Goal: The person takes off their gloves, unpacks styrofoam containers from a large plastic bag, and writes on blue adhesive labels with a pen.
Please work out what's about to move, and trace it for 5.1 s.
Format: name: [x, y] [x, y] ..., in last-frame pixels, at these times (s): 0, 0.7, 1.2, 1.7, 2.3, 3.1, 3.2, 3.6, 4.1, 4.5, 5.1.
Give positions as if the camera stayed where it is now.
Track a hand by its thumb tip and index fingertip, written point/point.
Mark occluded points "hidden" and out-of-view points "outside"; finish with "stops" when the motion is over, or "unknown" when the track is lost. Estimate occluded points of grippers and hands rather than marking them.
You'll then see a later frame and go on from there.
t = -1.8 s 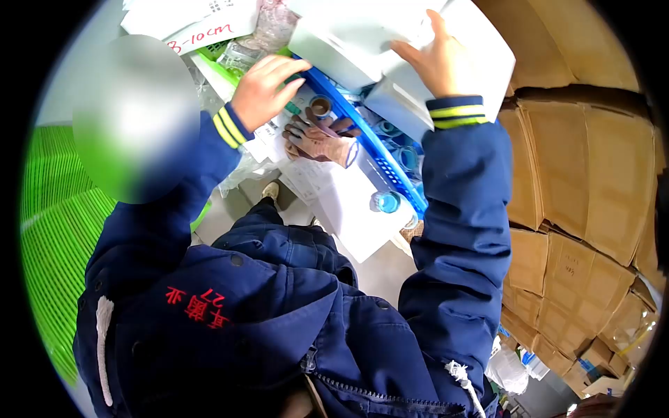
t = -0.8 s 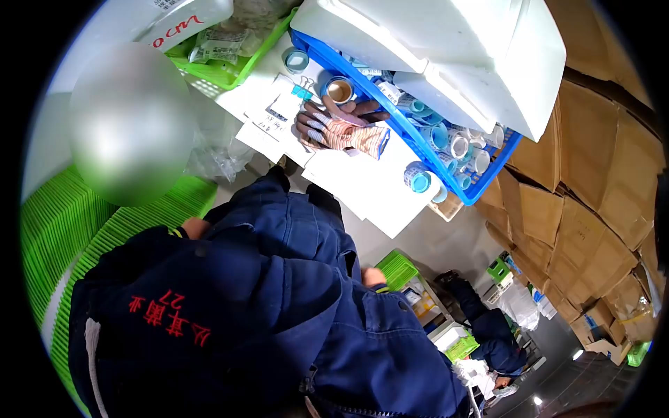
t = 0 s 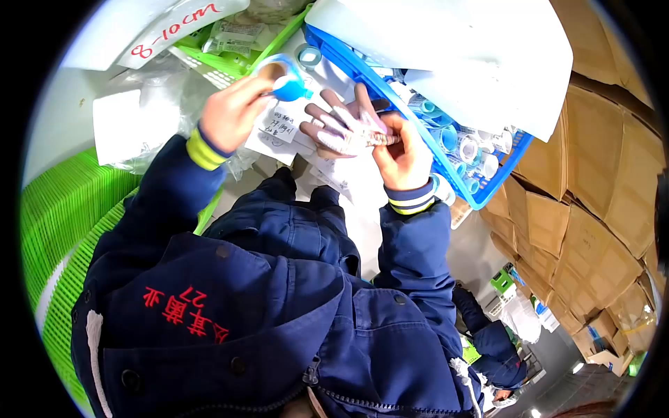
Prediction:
pair of purple-coated work gloves: [350, 125] [320, 75] [309, 81] stops
roll of blue adhesive labels: [280, 78] [264, 167] [321, 188] [366, 182] [368, 162] [367, 177] [369, 179] [369, 182] [377, 195] [380, 196] [372, 183]
red pen: hidden hidden hidden hidden hidden hidden hidden hidden [436, 259] [422, 236] [391, 173]
left hand: [268, 96]/[271, 86] [251, 180]/[251, 177] [314, 195]/[311, 188] [374, 188]/[370, 176] [376, 180]/[372, 170] [364, 194]/[369, 186] [365, 196]/[371, 188] [366, 199]/[370, 192] [382, 226]/[388, 207] [389, 249]/[388, 242] [363, 200]/[371, 186]
right hand: [376, 139]/[384, 118] [348, 112]/[351, 83] [332, 194]/[338, 183] [378, 276]/[379, 278] [376, 291]/[378, 281] [384, 274]/[384, 275] [382, 272]/[382, 273] [385, 288]/[389, 279] [465, 261]/[461, 261] [426, 231]/[410, 233] [379, 185]/[387, 171]

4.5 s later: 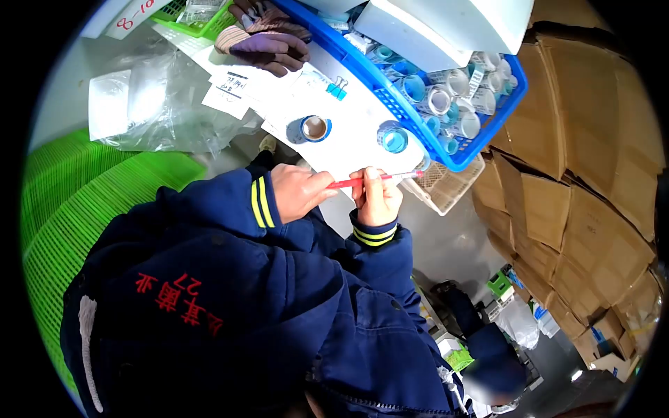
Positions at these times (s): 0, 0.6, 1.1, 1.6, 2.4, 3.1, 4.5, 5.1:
roll of blue adhesive labels: [315, 129] [318, 127] [325, 124] [328, 106] [324, 102] stops
red pen: [371, 180] [344, 121] [364, 139] [355, 156] [362, 147] [349, 155] [363, 156] [358, 161]
left hand: [329, 195]/[327, 186] [309, 147]/[316, 129] [322, 113]/[319, 102] [327, 142]/[338, 132] [319, 146]/[325, 144] [317, 146]/[321, 144] [316, 145]/[325, 143] [315, 146]/[328, 143]
right hand: [375, 172]/[357, 177] [331, 136]/[337, 117] [340, 137]/[357, 129] [349, 148]/[355, 139] [342, 139]/[352, 137] [332, 141]/[335, 138] [345, 141]/[348, 141] [341, 147]/[345, 145]

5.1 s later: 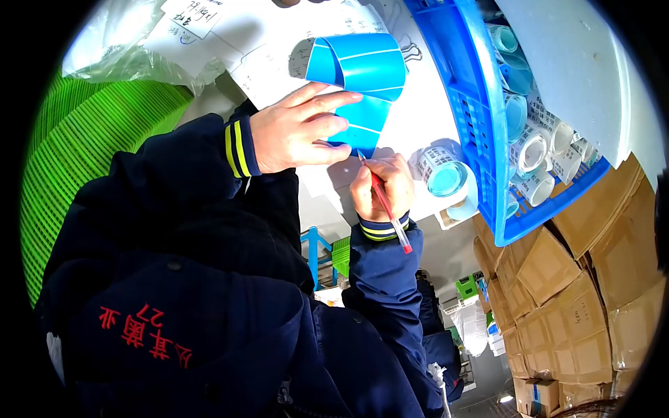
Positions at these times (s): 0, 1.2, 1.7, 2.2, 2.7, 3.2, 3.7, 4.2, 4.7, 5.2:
red pen: [385, 202] [385, 202] [385, 202] [387, 203] [390, 204] [397, 165] [391, 164] [393, 167] [399, 169] [400, 176]
left hand: [321, 146]/[345, 151] [322, 146]/[345, 150] [322, 145]/[346, 151] [321, 145]/[346, 152] [322, 145]/[344, 151] [326, 152]/[335, 154] [326, 155]/[332, 154] [328, 156]/[331, 151] [327, 152]/[335, 154] [326, 153]/[338, 153]
right hand: [364, 164]/[372, 165] [363, 166]/[372, 166] [368, 167]/[374, 166] [369, 167]/[377, 166] [372, 167]/[379, 167] [368, 128]/[380, 131] [366, 125]/[376, 128] [372, 128]/[380, 129] [375, 131]/[385, 135] [375, 139]/[386, 142]

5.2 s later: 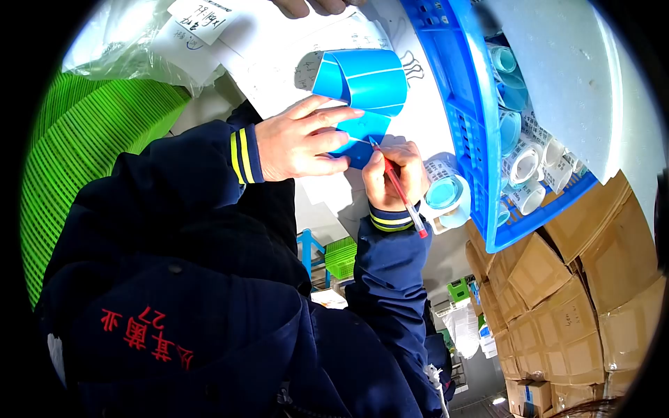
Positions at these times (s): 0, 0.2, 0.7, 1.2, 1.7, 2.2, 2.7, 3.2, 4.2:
roll of blue adhesive labels: [362, 91] [362, 91] [362, 91] [362, 91] [361, 91] [360, 91] [357, 106] [362, 109] [361, 84]
red pen: [398, 187] [399, 186] [401, 187] [405, 190] [404, 191] [408, 185] [384, 181] [388, 188] [373, 183]
left hand: [328, 163]/[340, 164] [329, 163]/[341, 164] [328, 163]/[341, 163] [327, 161]/[343, 163] [326, 161]/[342, 163] [328, 160]/[346, 163] [314, 174]/[347, 174] [308, 136]/[333, 132] [313, 144]/[341, 138]
right hand: [375, 151]/[386, 154] [378, 151]/[388, 154] [379, 153]/[389, 156] [384, 153]/[393, 157] [384, 154]/[394, 159] [396, 151]/[406, 144] [377, 138]/[398, 130] [372, 149]/[391, 142] [377, 143]/[392, 140]

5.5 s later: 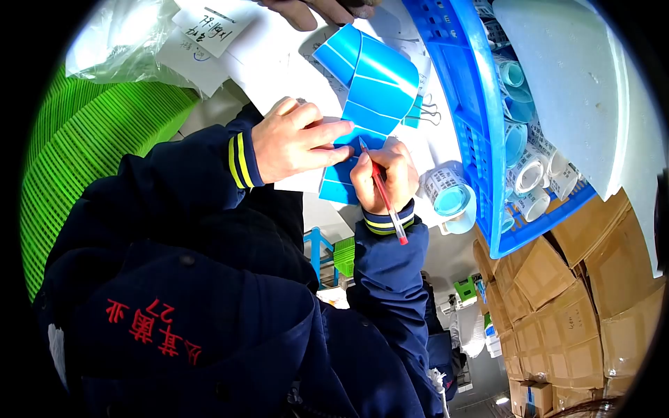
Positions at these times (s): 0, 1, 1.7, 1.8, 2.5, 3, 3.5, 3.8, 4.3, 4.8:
red pen: [383, 191] [391, 192] [392, 201] [389, 200] [392, 201] [394, 203] [394, 204] [395, 205] [388, 190] [377, 186]
left hand: [320, 156]/[342, 152] [323, 154]/[346, 150] [321, 153]/[347, 151] [319, 153]/[348, 151] [320, 154]/[348, 151] [319, 153]/[347, 151] [318, 153]/[347, 150] [319, 153]/[348, 150] [321, 159]/[345, 157] [308, 144]/[330, 141]
right hand: [363, 154]/[374, 158] [372, 155]/[381, 158] [372, 165]/[381, 168] [370, 164]/[379, 167] [373, 165]/[381, 168] [375, 165]/[384, 169] [375, 167]/[384, 171] [376, 168]/[384, 172] [363, 160]/[381, 154] [354, 151]/[366, 150]

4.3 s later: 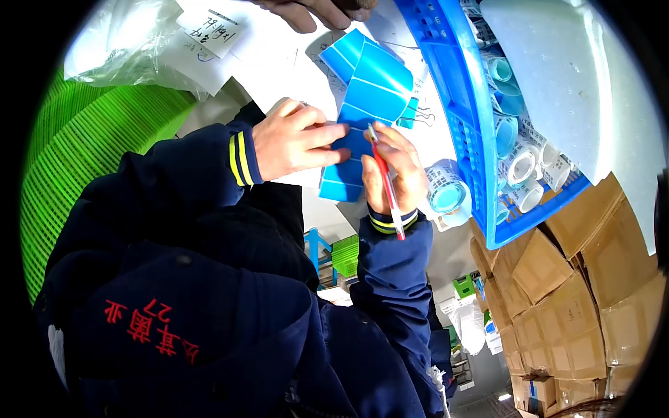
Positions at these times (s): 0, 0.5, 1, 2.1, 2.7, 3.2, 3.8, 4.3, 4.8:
red pen: [387, 182] [376, 179] [374, 174] [380, 174] [386, 176] [391, 179] [381, 181] stops
left hand: [321, 155]/[345, 153] [309, 141]/[330, 137] stops
right hand: [362, 154]/[379, 147] [353, 146]/[364, 145] [351, 138]/[360, 141] [361, 138]/[368, 141] [364, 140]/[374, 145] [365, 143]/[376, 150] stops

